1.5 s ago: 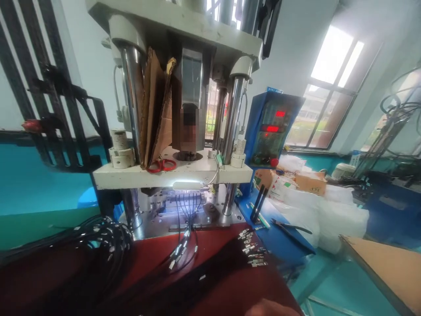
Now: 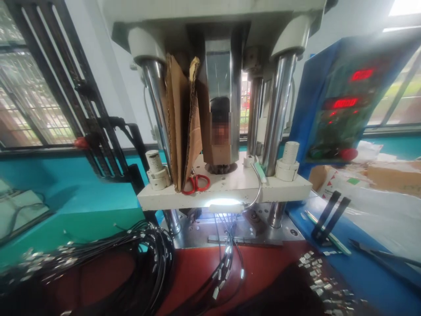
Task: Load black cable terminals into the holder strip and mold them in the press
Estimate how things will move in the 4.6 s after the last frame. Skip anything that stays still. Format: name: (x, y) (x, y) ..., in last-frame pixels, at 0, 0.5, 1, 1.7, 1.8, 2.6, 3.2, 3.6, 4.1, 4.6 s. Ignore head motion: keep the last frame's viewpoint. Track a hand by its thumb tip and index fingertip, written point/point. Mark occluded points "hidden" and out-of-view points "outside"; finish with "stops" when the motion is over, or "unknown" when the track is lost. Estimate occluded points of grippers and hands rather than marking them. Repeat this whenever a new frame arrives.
bunch of black cables with metal terminals: (224, 263) (224, 263) (221, 256) (209, 251) (213, 252) (221, 258) stops
bunch of black cables with metal terminals: hidden hidden hidden hidden hidden (230, 303) outside outside (232, 315) (232, 305)

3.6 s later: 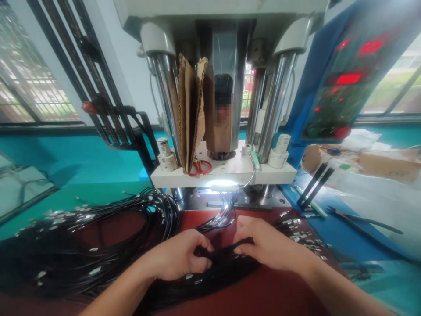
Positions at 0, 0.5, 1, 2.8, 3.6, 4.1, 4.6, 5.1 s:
bunch of black cables with metal terminals: (227, 250) (226, 249) (226, 243) (252, 247) (239, 236) (233, 231) (236, 232) (236, 233)
left hand: (210, 266)/(214, 268) (211, 270)/(213, 263) (214, 266)/(216, 258) (262, 279)/(269, 266) (246, 251)/(244, 242) (242, 249)/(239, 240) (245, 256)/(244, 246) (248, 260)/(246, 249)
right hand: (238, 251)/(238, 255) (242, 250)/(242, 251) (244, 241)/(236, 242) unknown

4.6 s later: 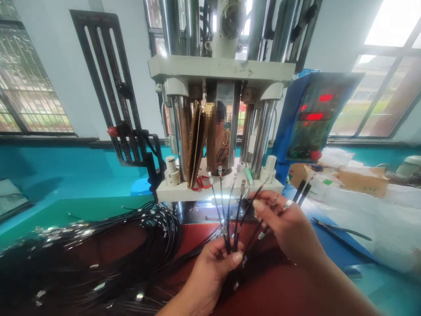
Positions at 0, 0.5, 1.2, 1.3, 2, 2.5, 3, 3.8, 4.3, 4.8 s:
bunch of black cables with metal terminals: (237, 237) (237, 238) (244, 239) (245, 240) (248, 229) (254, 236) (253, 233) (244, 230) (246, 225) (245, 226)
left hand: (244, 258)/(243, 251) (247, 261)/(245, 254) (254, 272)/(255, 265) (254, 272)/(255, 268) (236, 192)/(238, 182) (242, 204)/(240, 205) (258, 254)/(257, 242) (240, 235)/(234, 244) (248, 228)/(236, 237) (244, 236)/(238, 244)
right hand: (254, 204)/(252, 201) (241, 212)/(245, 209) (240, 204)/(244, 207) (241, 201)/(243, 204) (233, 215)/(233, 218) (244, 201)/(241, 194) (246, 199)/(242, 195) (239, 209)/(233, 204) (242, 198)/(242, 204) (240, 196)/(237, 204)

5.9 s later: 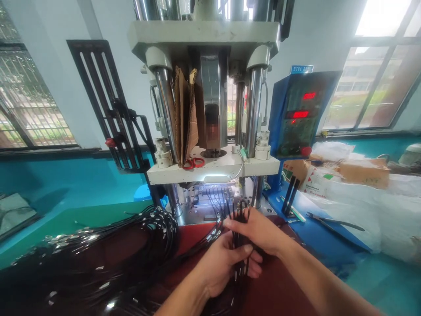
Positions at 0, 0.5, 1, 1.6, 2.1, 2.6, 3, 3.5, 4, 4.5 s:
bunch of black cables with metal terminals: (239, 243) (256, 247) (256, 268) (249, 262) (252, 261) (253, 260) (258, 263) (257, 263) (253, 260) (250, 255)
long metal holder strip: hidden (236, 218) (237, 218) (260, 229) (273, 242) (268, 245) (269, 244) (266, 243) (272, 245) (273, 247)
left hand: (253, 249)/(254, 247) (267, 246)/(266, 248) (267, 268)/(261, 264) (261, 263)/(255, 255) (272, 271)/(265, 263) (274, 267)/(267, 273) (278, 271)/(277, 278) (276, 269)/(278, 277) (270, 266)/(267, 265) (270, 257)/(262, 257)
right hand: (228, 221)/(229, 226) (242, 219)/(239, 221) (241, 219)/(238, 215) (267, 236)/(261, 238) (281, 240)/(269, 236) (278, 244)/(267, 239) (277, 243)/(268, 238) (274, 244)/(267, 238) (281, 248)/(273, 243) (282, 248)/(274, 243)

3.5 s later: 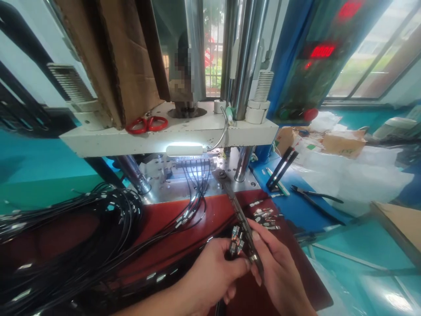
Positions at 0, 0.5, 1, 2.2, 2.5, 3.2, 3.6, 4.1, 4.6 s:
bunch of black cables with metal terminals: (232, 253) (227, 253) (224, 246) (231, 254) (223, 248) (229, 251) (231, 252) (231, 249) (229, 248)
long metal holder strip: (245, 228) (252, 231) (252, 232) (247, 232) (252, 235) (254, 234) (253, 236) (250, 239) (248, 238)
left hand: (253, 262)/(254, 268) (247, 262)/(243, 257) (247, 250)/(239, 246) (251, 252)/(246, 263) (246, 252)/(244, 248) (246, 258)/(245, 246) (247, 253)/(244, 250) (251, 258)/(247, 259) (250, 261)/(246, 262)
right hand: (254, 232)/(246, 220) (262, 237)/(253, 225) (264, 237)/(254, 225) (256, 241)/(252, 227) (263, 242)/(254, 228) (267, 242)/(257, 228) (266, 243)/(254, 229) (261, 245)/(250, 231) (259, 246)/(250, 232)

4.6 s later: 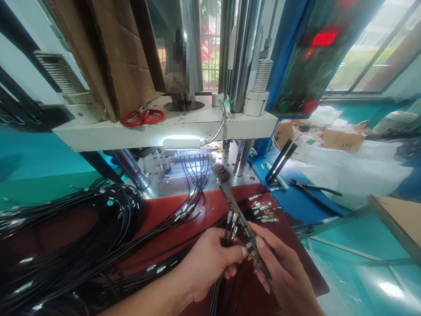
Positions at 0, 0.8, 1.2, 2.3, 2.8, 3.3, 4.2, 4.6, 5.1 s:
bunch of black cables with metal terminals: (228, 240) (227, 235) (228, 236) (228, 237) (220, 231) (218, 233) (221, 234) (217, 231) (216, 228)
left hand: (249, 252)/(244, 253) (236, 235)/(238, 234) (245, 237)/(241, 241) (246, 246)/(243, 246) (233, 223)/(229, 225) (237, 230)/(231, 236) (239, 230)/(233, 238) (230, 226)/(227, 223) (225, 217)/(227, 222)
right hand: (257, 237)/(248, 224) (266, 238)/(254, 224) (263, 239)/(251, 225) (257, 244)/(247, 229) (263, 240)/(251, 228) (263, 241)/(251, 227) (257, 247)/(248, 230) (264, 241)/(252, 227) (264, 241)/(252, 227)

